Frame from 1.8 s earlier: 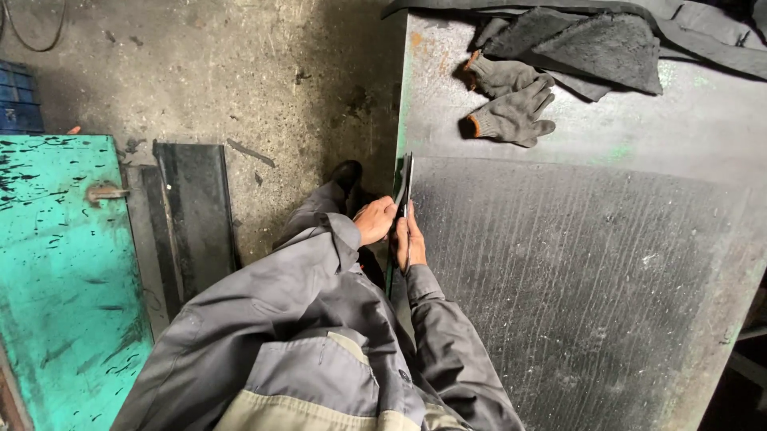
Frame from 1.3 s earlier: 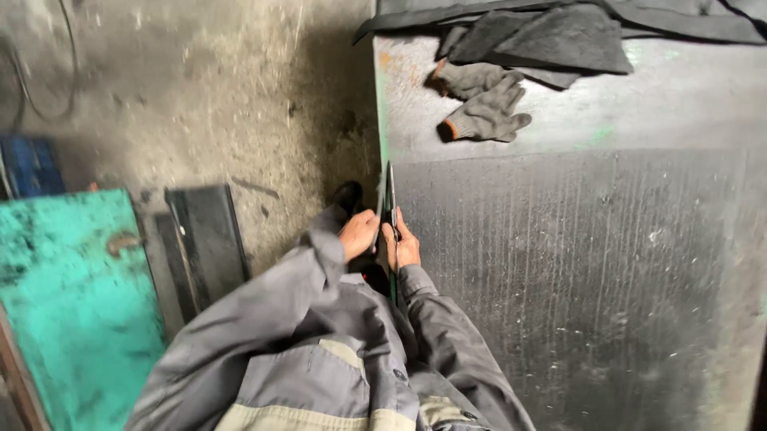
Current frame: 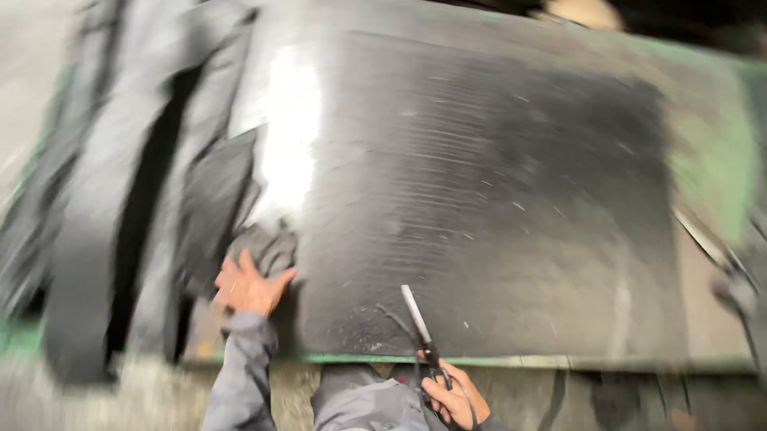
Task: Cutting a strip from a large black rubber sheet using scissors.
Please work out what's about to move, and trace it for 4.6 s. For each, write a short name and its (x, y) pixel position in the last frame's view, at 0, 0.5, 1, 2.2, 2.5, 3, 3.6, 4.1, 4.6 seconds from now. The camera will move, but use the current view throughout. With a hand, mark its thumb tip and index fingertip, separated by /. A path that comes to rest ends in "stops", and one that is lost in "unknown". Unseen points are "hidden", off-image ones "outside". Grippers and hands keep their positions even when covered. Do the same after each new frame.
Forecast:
large black-handled scissors: (428, 345) (461, 379) (476, 389) outside (752, 396) (711, 345) (680, 305) (666, 334) (720, 333)
thin black rubber strip: (419, 354) (427, 377) (447, 396) (708, 422) (680, 358) (726, 294) outside stops
right hand: (428, 381)/(422, 353) (443, 397)/(447, 371) (458, 409)/(459, 377) outside (708, 401)/(718, 384) unknown

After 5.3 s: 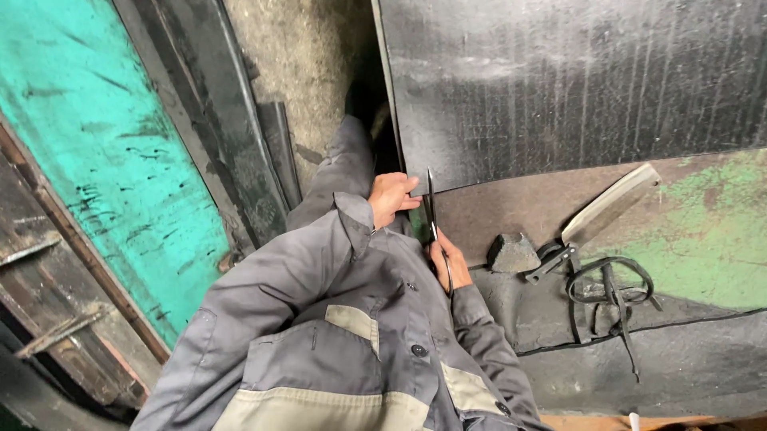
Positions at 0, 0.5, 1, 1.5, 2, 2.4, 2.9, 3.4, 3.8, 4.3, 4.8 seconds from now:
large black-handled scissors: (434, 227) (430, 220) (429, 215) (428, 212) (429, 206) (426, 191) (426, 191) (426, 160) (422, 156) (422, 141) (418, 124)
wider black rubber strip: hidden hidden (416, 187) (416, 184) (416, 181) (417, 181) (415, 169) (416, 163) (413, 158) (415, 151) (414, 135)
left hand: (414, 179)/(413, 185) (414, 177)/(416, 183) (414, 179)/(415, 181) (416, 178)/(417, 182) (410, 164)/(416, 169) (411, 166)/(417, 172) (414, 138)/(419, 152) (408, 137)/(415, 144) (406, 134)/(414, 142) (406, 111)/(410, 120) (405, 112)/(410, 123)
right hand: (432, 241)/(433, 223) (429, 232)/(429, 214) (426, 230)/(428, 210) (420, 231)/(432, 207) (424, 223)/(437, 195) (417, 205)/(431, 177) (417, 205)/(432, 179) (416, 185)/(429, 151) (416, 179)/(425, 148) (417, 169)/(428, 131) (414, 151)/(424, 116)

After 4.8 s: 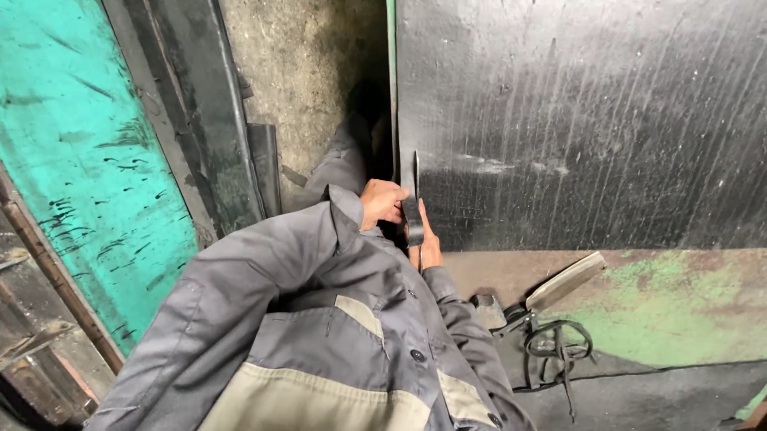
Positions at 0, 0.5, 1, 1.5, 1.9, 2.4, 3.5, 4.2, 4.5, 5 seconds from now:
large black-handled scissors: (417, 204) (417, 202) (422, 180) (417, 173) (421, 168) (420, 141) (422, 107) (421, 116) (422, 93) (415, 76)
wider black rubber strip: (411, 210) (407, 201) (414, 195) (406, 186) (408, 177) (410, 172) (415, 145) (414, 143) (414, 128) (404, 106)
left hand: (406, 190)/(408, 197) (412, 162)/(412, 170) (409, 165)/(412, 173) (407, 161)/(406, 171) (406, 123)/(406, 135) (407, 125)/(410, 138) (407, 84)/(410, 102) (411, 51)/(409, 66) (405, 48)/(409, 60) (400, 45)/(403, 60)
right hand: (411, 227)/(423, 198) (409, 228)/(423, 196) (410, 197)/(421, 170) (405, 198)/(422, 167) (407, 186)/(423, 158) (404, 164)/(423, 135) (405, 137)/(425, 100) (410, 140)/(427, 105) (403, 117)/(428, 76) (415, 115)/(419, 64)

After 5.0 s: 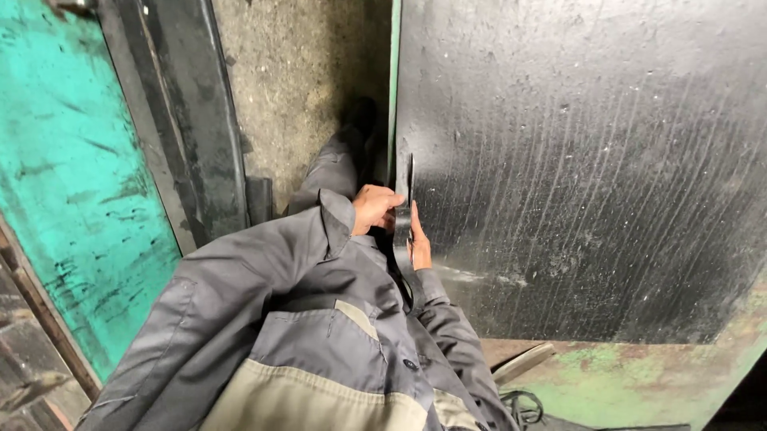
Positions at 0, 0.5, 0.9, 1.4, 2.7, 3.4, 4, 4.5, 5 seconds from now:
large black-handled scissors: (411, 208) (412, 213) (414, 202) (412, 198) (413, 188) (418, 157) (415, 158) (422, 127) (421, 123)
wider black rubber strip: (401, 244) (391, 239) (416, 237) (410, 234) (454, 191) (452, 185) (452, 185) (453, 180) (449, 177)
left hand: (401, 196)/(402, 204) (403, 180)/(396, 188) (405, 179)/(407, 186) (404, 179)/(404, 184) (407, 145)/(402, 154) (412, 117)/(405, 126) (407, 114)/(406, 122) (416, 86)/(411, 96) (412, 82)/(406, 90)
right hand: (409, 238)/(415, 201) (399, 229)/(418, 202) (402, 229)/(407, 215) (400, 225)/(412, 206) (403, 207)/(418, 184) (405, 180)/(417, 151) (403, 180)/(420, 153) (408, 149)/(423, 118) (407, 144)/(425, 116)

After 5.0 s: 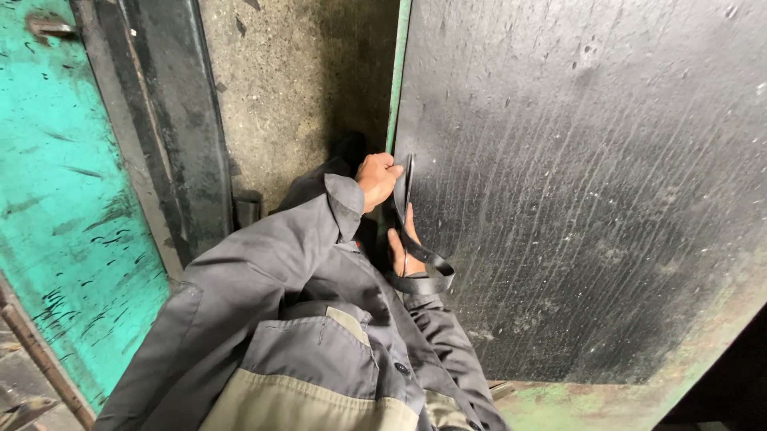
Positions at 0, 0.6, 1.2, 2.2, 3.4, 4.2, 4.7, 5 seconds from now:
large black-handled scissors: (406, 210) (405, 214) (407, 181) (410, 182) (413, 155) (422, 129) (415, 126) (413, 122)
wider black rubber strip: (429, 257) (425, 255) (426, 228) (433, 226) (439, 195) (440, 161) (437, 155) (436, 154)
left hand: (401, 168)/(394, 172) (400, 166)/(394, 174) (402, 162)/(396, 167) (405, 139)/(399, 145) (413, 103)/(406, 111) (407, 108)/(400, 108) (415, 76)/(407, 89) (413, 76)/(405, 87)
right hand: (393, 231)/(410, 202) (397, 231)/(408, 206) (396, 201)/(413, 173) (400, 201)/(415, 175) (400, 176)/(419, 146) (406, 158)/(426, 123) (403, 154)/(419, 121) (401, 149)/(419, 116)

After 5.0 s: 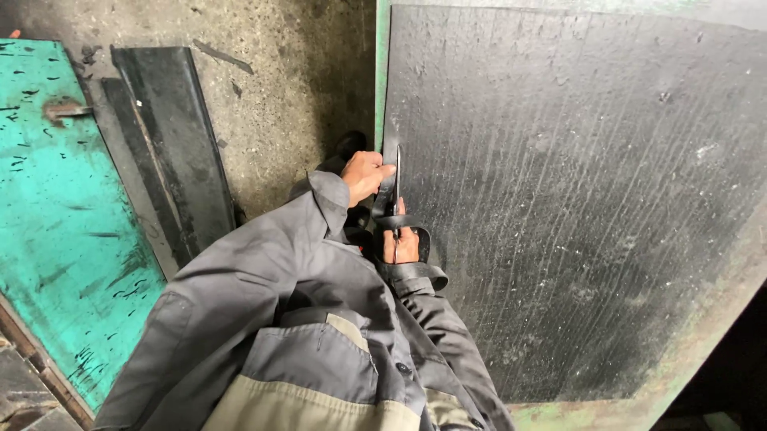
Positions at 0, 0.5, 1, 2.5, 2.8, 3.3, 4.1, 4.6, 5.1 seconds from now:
large black-handled scissors: (397, 206) (418, 282) (412, 405) (421, 343) (413, 330) (400, 241) (401, 228) (398, 186) (399, 179)
wider black rubber strip: (419, 226) (424, 264) (419, 316) (375, 231) (375, 231) (375, 231) (370, 224) (376, 206) (377, 207)
left hand: (393, 168)/(388, 176) (386, 164)/(380, 172) (389, 173)/(385, 171) (428, 328)/(431, 322) (419, 320)/(423, 318) (375, 167)/(371, 164) (379, 165)/(377, 167) (386, 170)/(382, 174) (409, 138)/(390, 133)
right hand: (388, 229)/(402, 201) (405, 301)/(437, 287) (406, 430)/(421, 413) (447, 375)/(406, 338) (429, 360)/(396, 321) (399, 260)/(409, 234) (403, 246)/(404, 224) (395, 198)/(401, 175) (391, 196)/(403, 174)

